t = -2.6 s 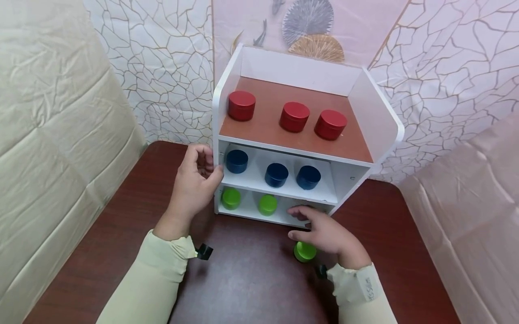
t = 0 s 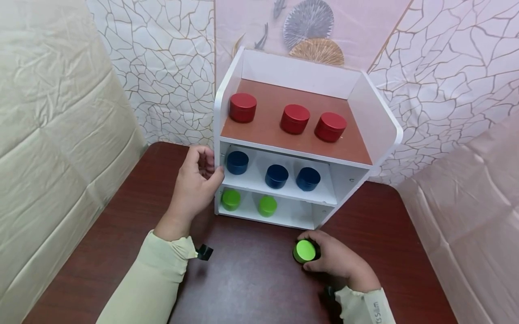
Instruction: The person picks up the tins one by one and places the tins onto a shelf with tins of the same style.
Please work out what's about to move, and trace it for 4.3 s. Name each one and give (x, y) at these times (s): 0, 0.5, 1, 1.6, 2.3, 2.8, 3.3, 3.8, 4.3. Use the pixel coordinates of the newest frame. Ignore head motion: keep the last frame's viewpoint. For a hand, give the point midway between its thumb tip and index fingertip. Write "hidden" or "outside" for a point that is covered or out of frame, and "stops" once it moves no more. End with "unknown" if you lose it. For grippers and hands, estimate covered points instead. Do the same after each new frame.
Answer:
green round tin: (305, 251) (304, 251) (304, 249) (304, 245) (303, 237) (297, 234) (294, 225) (292, 216) (291, 211)
right hand: (306, 253) (306, 253) (306, 250) (307, 245) (305, 238) (300, 234) (297, 225) (295, 215) (296, 208)

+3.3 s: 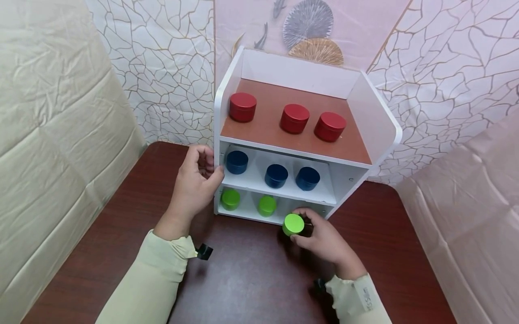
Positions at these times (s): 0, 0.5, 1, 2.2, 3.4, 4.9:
green round tin: (294, 225) (291, 216) (291, 210) stops
right hand: (297, 224) (294, 215) (296, 207) stops

